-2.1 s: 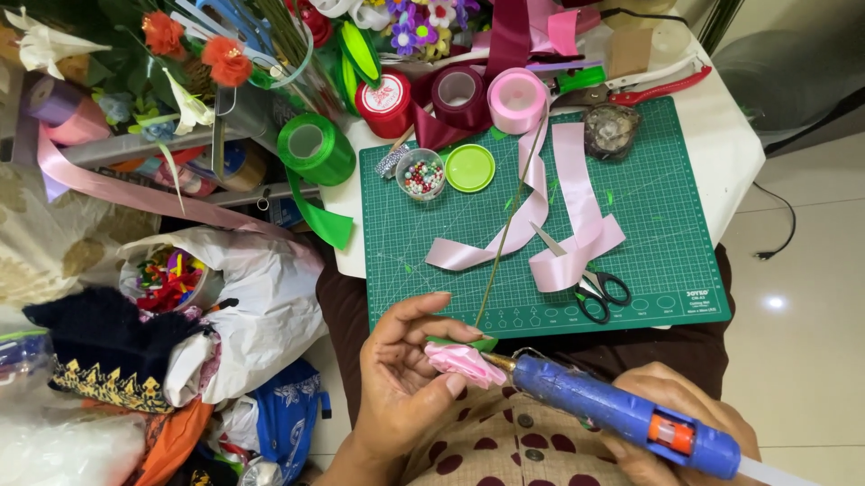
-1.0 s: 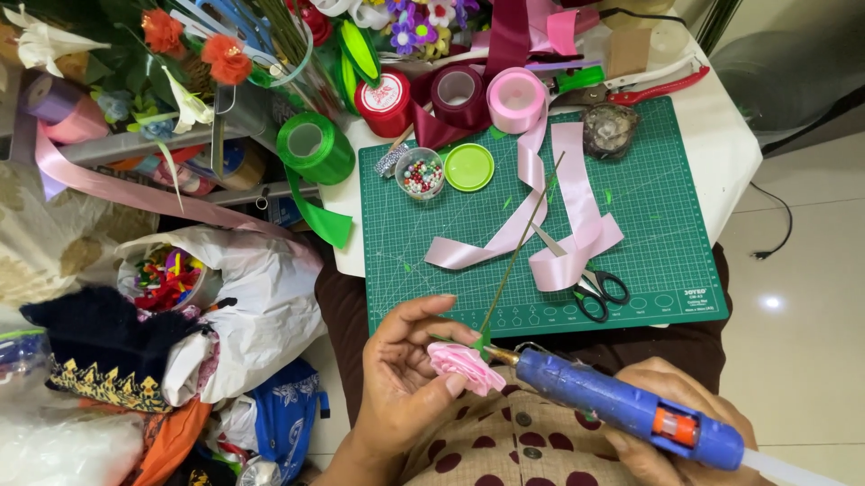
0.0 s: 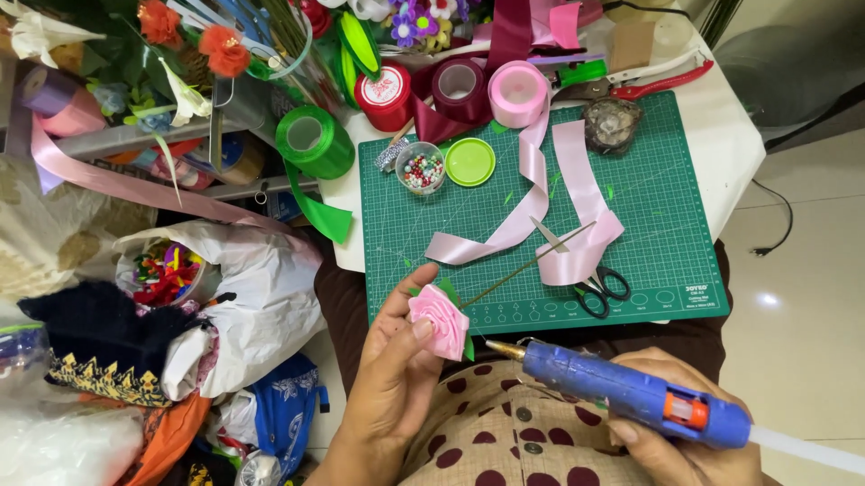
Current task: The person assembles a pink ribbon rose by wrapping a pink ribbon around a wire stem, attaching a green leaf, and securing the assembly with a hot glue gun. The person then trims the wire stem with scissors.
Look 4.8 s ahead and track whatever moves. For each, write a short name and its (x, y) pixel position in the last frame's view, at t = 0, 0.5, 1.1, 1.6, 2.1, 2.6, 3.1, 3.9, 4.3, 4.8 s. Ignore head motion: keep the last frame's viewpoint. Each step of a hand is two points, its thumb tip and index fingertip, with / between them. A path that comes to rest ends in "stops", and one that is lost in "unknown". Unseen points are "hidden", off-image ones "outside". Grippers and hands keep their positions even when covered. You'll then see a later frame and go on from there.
pink ribbon rose on wire stem: (441, 321) (449, 321) (448, 321) (445, 320) (441, 319) (443, 318) (446, 311) (452, 308) (476, 306) (516, 316)
blue hot glue gun: (632, 394) (608, 392) (600, 386) (600, 386) (604, 385) (605, 384) (684, 373) (653, 137) (663, 138) (663, 138)
left hand: (431, 323)/(435, 271) (443, 326)/(440, 271) (440, 327)/(443, 271) (440, 324)/(440, 271) (434, 323)/(436, 268) (437, 322)/(438, 267) (438, 313)/(438, 263) (443, 309)/(445, 256) (472, 313)/(460, 254) (516, 322)/(491, 258)
right hand: (612, 419)/(608, 379) (594, 422)/(595, 374) (585, 412)/(585, 371) (585, 413)/(586, 369) (588, 411)/(591, 373) (587, 408)/(588, 377) (645, 399)/(650, 349) (631, 167)/(647, 160) (575, 333)/(554, 267) (562, 404)/(543, 306)

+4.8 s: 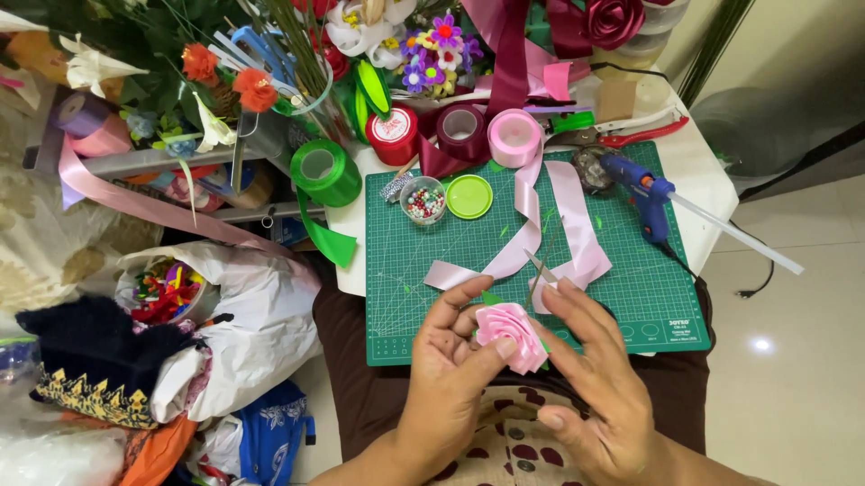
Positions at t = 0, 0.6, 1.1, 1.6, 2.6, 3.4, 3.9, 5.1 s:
pink ribbon rose on wire stem: (511, 335) (546, 398) (548, 378) (517, 360) (513, 397) (465, 387) (469, 387) (476, 386)
blue hot glue gun: (639, 182) (639, 182) (639, 182) (639, 182) (639, 182) (646, 188) (635, 409) (604, 426)
left hand: (511, 341)/(488, 282) (543, 413)/(534, 321) (564, 405)/(517, 295) (523, 370)/(483, 291) (519, 409)/(535, 367) (471, 396)/(488, 360) (474, 395)/(491, 353) (483, 394)/(497, 353)
right hand: (552, 414)/(536, 325) (562, 400)/(546, 339) (567, 358)/(563, 349) (540, 374)/(550, 361) (543, 354)/(545, 329) (632, 205)/(633, 198) (623, 443)/(615, 398) (605, 460)/(596, 406)

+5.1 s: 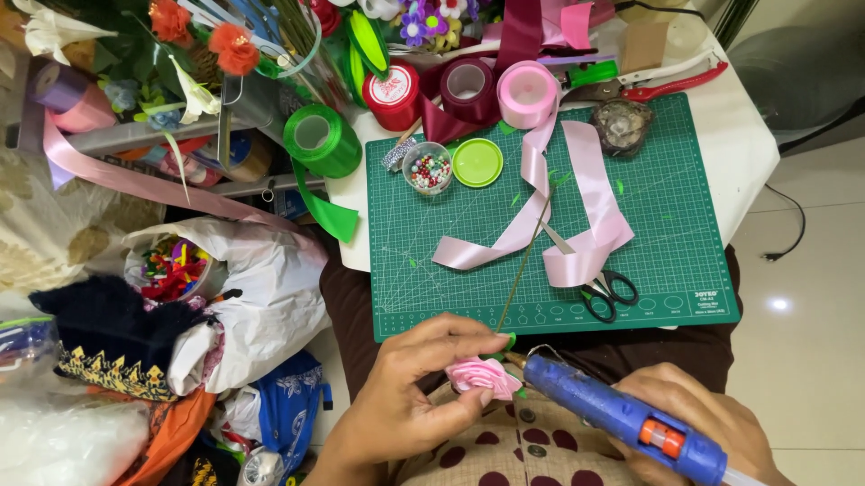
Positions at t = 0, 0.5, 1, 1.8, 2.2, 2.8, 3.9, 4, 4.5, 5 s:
pink ribbon rose on wire stem: (482, 378) (485, 378) (478, 375) (463, 355) (511, 369) (525, 324) (513, 362) (504, 358) (489, 358) (491, 353)
blue hot glue gun: (622, 416) (619, 416) (689, 312) (657, 142) (663, 145) (663, 145) (663, 145) (663, 145) (658, 142) (728, 337)
left hand: (490, 386)/(505, 342) (494, 390)/(506, 342) (488, 387)/(500, 338) (468, 360)/(449, 264) (520, 383)/(497, 263) (533, 358)/(503, 296) (519, 370)/(523, 346) (510, 365)/(514, 339) (492, 363)/(504, 338) (491, 360)/(498, 346)
right hand: (620, 444)/(611, 389) (621, 444)/(611, 394) (673, 336)/(678, 311) (651, 204)/(699, 194) (554, 367)/(544, 325) (555, 329)/(562, 326) (581, 316)/(571, 304) (633, 275)/(642, 271) (651, 174)/(664, 157) (712, 372)/(708, 319)

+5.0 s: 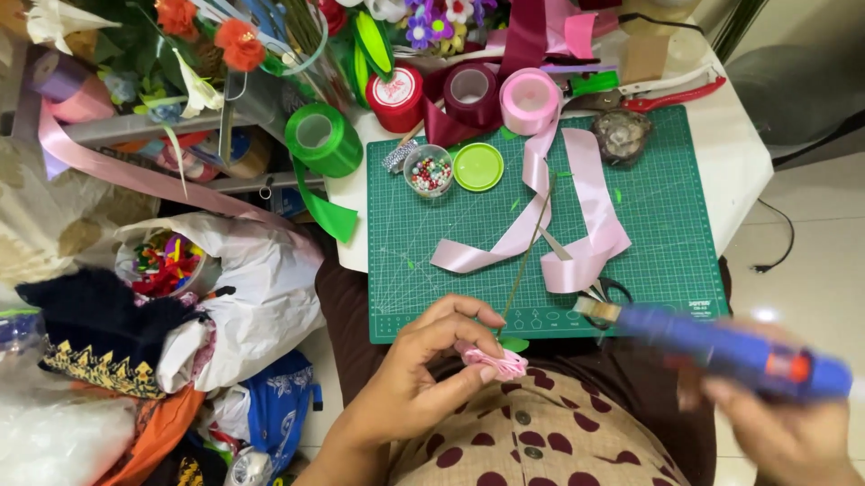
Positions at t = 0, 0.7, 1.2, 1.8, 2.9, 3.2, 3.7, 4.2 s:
pink ribbon rose on wire stem: (495, 359) (502, 360) (503, 359) (503, 359) (483, 343) (504, 336) (531, 325) (533, 321)
blue hot glue gun: (733, 351) (627, 398) (624, 401) (629, 401) (672, 155) stops
left hand: (494, 366)/(502, 353) (499, 363)/(509, 356) (499, 362)/(509, 355) (499, 364)/(509, 354) (488, 348)/(476, 274) (508, 345)/(496, 264) (535, 335)/(530, 294) (539, 325)/(533, 318)
right hand: (710, 385)/(707, 332) (623, 423)/(624, 384) (623, 429)/(626, 381) (627, 425)/(628, 379) (652, 206)/(698, 188) (579, 331)/(577, 287) (547, 328)/(549, 315) (549, 322)/(552, 315)

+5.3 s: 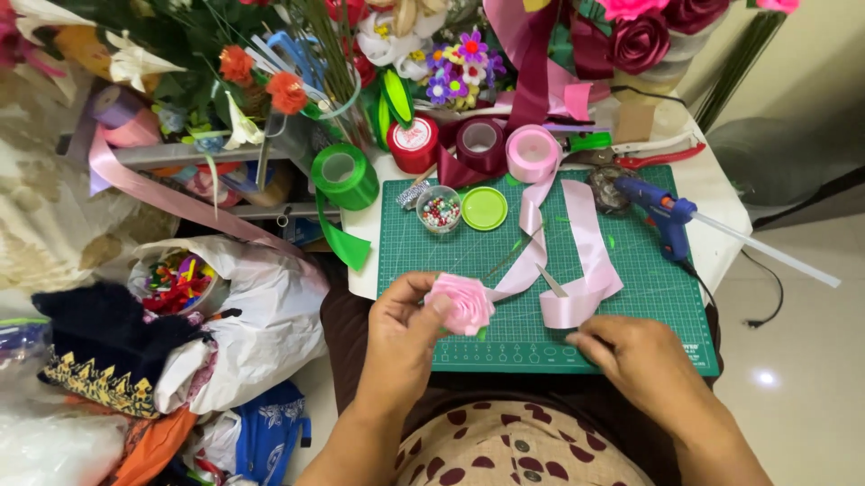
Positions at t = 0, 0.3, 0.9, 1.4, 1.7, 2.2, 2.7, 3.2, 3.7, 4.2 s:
pink ribbon rose on wire stem: (461, 304) (495, 277) (522, 220) (556, 131) (561, 146) (560, 158) (560, 157) (544, 155) (426, 154) (358, 220)
black-handled scissors: (558, 288) (558, 288) (558, 288) (558, 288) (558, 288) (558, 288) (558, 288) (558, 288) (560, 279) (581, 317)
cut strip of pale pink ribbon: (592, 254) (592, 254) (592, 254) (592, 254) (592, 254) (592, 254) (592, 254) (592, 254) (592, 254) (580, 238)
left hand: (448, 299)/(451, 289) (477, 272)/(478, 262) (556, 242)/(557, 200) (546, 165)/(543, 213) (544, 171)/(553, 216) (550, 189)/(539, 209) (547, 190)/(534, 197) (545, 184)/(529, 199) (431, 164)/(427, 172) (322, 211)/(336, 202)
right hand: (571, 344)/(582, 347) (530, 274)/(522, 231) (513, 243)/(526, 259) (578, 173)/(615, 107) (557, 198)/(600, 138) (569, 181)/(586, 150) (546, 208)/(575, 143) (557, 174)/(560, 154) (581, 328)/(566, 287) (590, 267)/(591, 253)

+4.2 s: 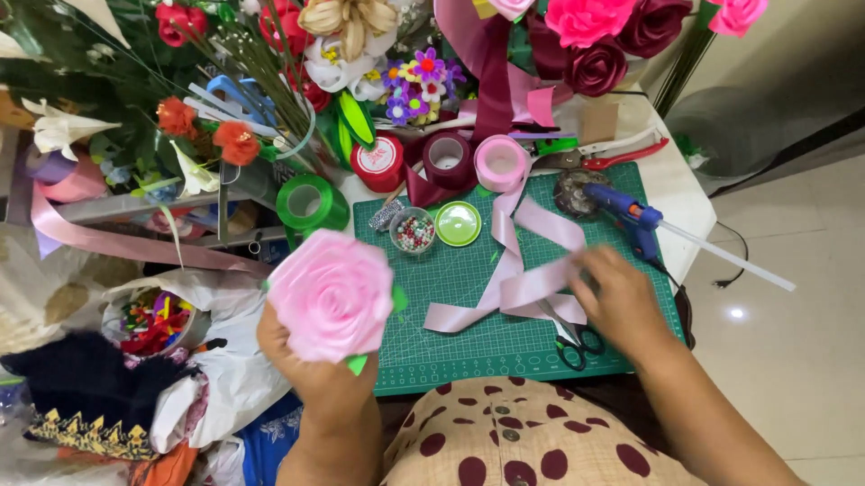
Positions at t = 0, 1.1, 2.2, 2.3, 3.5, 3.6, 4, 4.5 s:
pink ribbon rose on wire stem: (331, 297) (369, 303) (391, 329) stops
black-handled scissors: (564, 329) (647, 338) (522, 369) (521, 370) stops
cut strip of pale pink ribbon: (557, 270) (566, 287) stops
left hand: (293, 295)/(307, 281) (376, 293)/(366, 282) (381, 319)/(381, 307) (381, 320)/(383, 308) (385, 323)/(384, 309) stops
right hand: (569, 280)/(569, 264) (682, 358)/(707, 342) (547, 424)/(537, 407) (545, 428)/(539, 410) (528, 424)/(549, 416) stops

